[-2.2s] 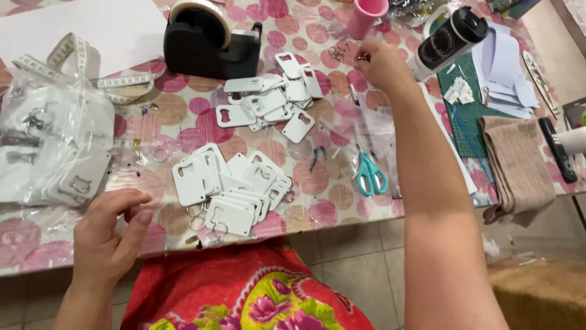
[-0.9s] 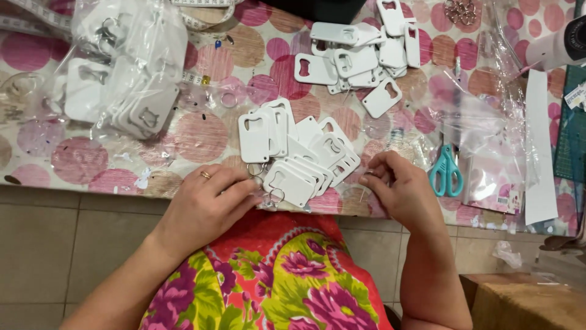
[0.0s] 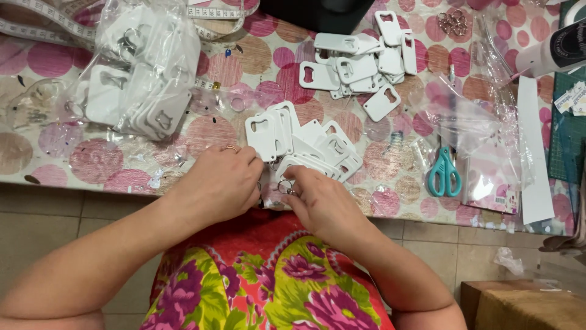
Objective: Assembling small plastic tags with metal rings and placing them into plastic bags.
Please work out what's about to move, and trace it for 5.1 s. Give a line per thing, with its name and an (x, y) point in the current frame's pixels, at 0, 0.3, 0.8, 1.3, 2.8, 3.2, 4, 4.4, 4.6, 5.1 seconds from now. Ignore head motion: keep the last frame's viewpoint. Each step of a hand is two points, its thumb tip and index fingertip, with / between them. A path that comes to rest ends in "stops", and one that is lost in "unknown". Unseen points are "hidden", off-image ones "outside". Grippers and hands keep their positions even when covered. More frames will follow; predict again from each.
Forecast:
bunch of metal key rings: (282, 187) (281, 188) (285, 192) (375, 106) (459, 26) stops
left hand: (257, 185)/(250, 176) (257, 181)/(250, 170) (273, 194)/(283, 186) (258, 136)/(264, 130) (314, 128)/(315, 127) (353, 162)/(380, 107) outside unknown
right hand: (287, 198)/(286, 176) (287, 188)/(290, 182) (282, 196)/(281, 179) (369, 110)/(368, 101) (325, 143)/(319, 123) (453, 38)/(447, 38) (452, 27)/(465, 2) (394, 88)/(393, 76) (345, 156)/(348, 130) (406, 65)/(412, 53)

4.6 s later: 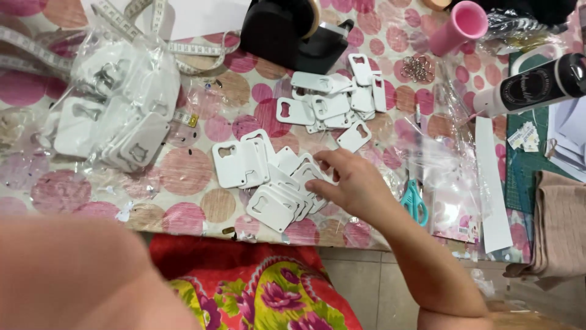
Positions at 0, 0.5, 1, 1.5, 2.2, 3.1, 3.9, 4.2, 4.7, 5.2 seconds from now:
small bunch of white tags: (311, 174) (311, 174) (316, 180) (320, 125) (288, 99) (298, 122) (330, 111) hidden hidden hidden
white bottle-opener tag: hidden hidden hidden (309, 177) (309, 177) (309, 177) (310, 175) (336, 125) hidden hidden
white bottle-opener tag: hidden hidden hidden (281, 165) (281, 165) (281, 165) (283, 164) (284, 164) (328, 105) (330, 111)
left hand: (258, 150)/(239, 91) (267, 163)/(273, 149) (291, 177)/(298, 158) (321, 128)/(322, 100) (276, 93)/(270, 76) (295, 126)/(301, 98) (278, 188)/(288, 153) (288, 160)/(289, 152) (279, 132)/(291, 106) (246, 168)/(257, 140)
right hand: (314, 185)/(318, 160) (371, 101)/(378, 90) (321, 208)/(326, 188) (355, 111)/(344, 115) (339, 157)/(335, 149) (357, 87)/(357, 82) (306, 192)/(318, 158) (336, 143)/(339, 133) (327, 115)/(328, 109) (278, 232)/(293, 189)

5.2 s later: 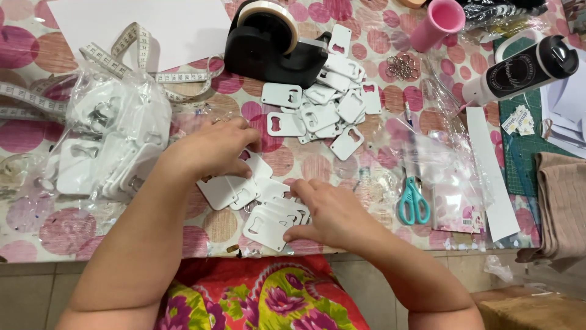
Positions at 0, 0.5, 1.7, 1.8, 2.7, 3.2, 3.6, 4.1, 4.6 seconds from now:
fanned bunch of white tags: (274, 223) (289, 186) (291, 131) (292, 131) (337, 93) (342, 88) stops
white bottle-opener tag: (273, 191) (273, 191) (273, 191) (273, 191) (281, 193) (304, 124) (314, 119) (314, 119) hidden
white bottle-opener tag: (255, 167) (255, 167) (255, 167) (255, 167) (255, 167) (255, 167) (250, 168) (254, 171) (286, 131)
white bottle-opener tag: (240, 191) (240, 191) (240, 191) (240, 191) (240, 191) (240, 191) (240, 191) (237, 179) (260, 169)
left hand: (246, 180)/(254, 152) (290, 209)/(306, 159) (290, 153)/(295, 127) (292, 148)/(295, 122) (267, 211)/(286, 169) (273, 155)/(274, 133) (241, 179)/(237, 151) (243, 156)/(240, 153) (247, 161)/(242, 159)
right hand: (284, 240)/(294, 196) (308, 190)/(303, 181) (354, 86)/(355, 81) (345, 91)/(346, 86) (354, 89)/(358, 78) (321, 130)/(320, 123) (283, 149)/(295, 124) (246, 197)/(252, 147) (288, 141)/(296, 141)

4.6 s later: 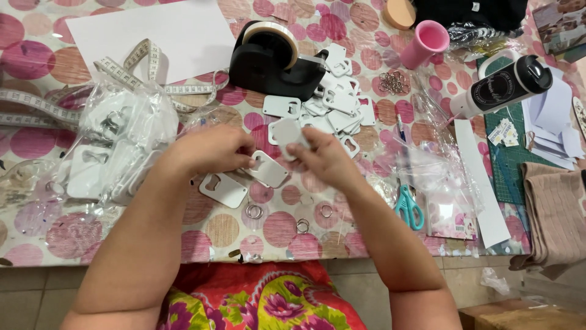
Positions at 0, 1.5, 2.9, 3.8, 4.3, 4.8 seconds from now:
clear plastic tag packet: (146, 156) (146, 156) (146, 156) (146, 156) (146, 156) (163, 147)
stack of white bottle-opener tags: (139, 176) (139, 176) (139, 176) (139, 176) (139, 176) (162, 159)
white bottle-opener tag: (266, 170) (327, 105) hidden hidden hidden hidden
few metal key rings: (254, 211) (254, 211) (260, 212) (319, 205) (399, 80) hidden
left hand: (251, 166)/(245, 164) (232, 198)/(237, 162) (249, 216)/(252, 205) (322, 212)/(325, 207) (202, 202)/(190, 189) (168, 191)/(145, 164)
right hand: (290, 148)/(297, 147) (311, 126)/(324, 113) (313, 234)/(303, 212) (320, 180)/(309, 191) (399, 84)/(399, 77) (282, 117)/(280, 95)

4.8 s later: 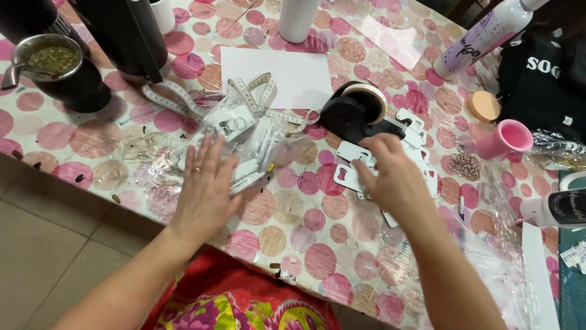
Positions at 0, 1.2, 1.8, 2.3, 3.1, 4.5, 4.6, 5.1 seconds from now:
turquoise-handled scissors: (451, 287) (451, 287) (451, 287) (451, 287) outside (350, 185) (336, 175) (325, 174)
clear plastic tag packet: (252, 156) (322, 201) (343, 195) (332, 204) (332, 206) (324, 195) (315, 193) (285, 184)
stack of white bottle-opener tags: (249, 165) (315, 220) (332, 225) (328, 215) (328, 219) (320, 210) (314, 207) (287, 188)
left hand: (241, 192)/(235, 164) (335, 184)/(337, 182) (341, 205)/(358, 192) (343, 183)/(335, 177) (348, 188)/(349, 184) (346, 154)/(345, 157) (328, 145)/(328, 151) (272, 108)/(274, 112)
right hand: (357, 163)/(361, 145) (363, 186)/(381, 176) (396, 192)/(394, 185) (540, 304)/(555, 303) outside (358, 202)/(373, 194) (346, 191)/(358, 181) (339, 189)/(345, 179)

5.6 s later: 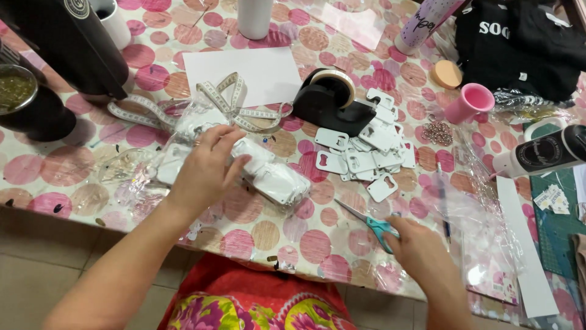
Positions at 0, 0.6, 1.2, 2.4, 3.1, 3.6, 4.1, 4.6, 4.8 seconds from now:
turquoise-handled scissors: (375, 225) (392, 226) (392, 226) (392, 226) (392, 226) (392, 226) (392, 226) (370, 220) (379, 223)
clear plastic tag packet: (270, 176) (294, 182) (303, 184) (444, 236) (553, 241) stops
stack of white bottle-opener tags: (273, 179) (296, 188) (298, 194) (286, 173) (352, 181) stops
empty clear zip bag: (467, 220) (467, 220) (467, 220) (467, 220) (467, 220) (463, 224) (537, 243) stops
left hand: (245, 154)/(241, 132) (278, 163)/(274, 134) (308, 219)/(318, 169) (322, 235)/(331, 206) (316, 248)/(345, 209) (321, 242)/(340, 212) (295, 197)/(304, 170) (314, 220)/(326, 193) (307, 221)/(325, 191)
right hand: (379, 234)/(381, 224) (337, 186)/(333, 181) (328, 172)/(322, 178) (516, 259)/(517, 258) outside (473, 240)/(495, 214) (553, 258)/(565, 247) (369, 228)/(366, 219) (369, 233)/(368, 219)

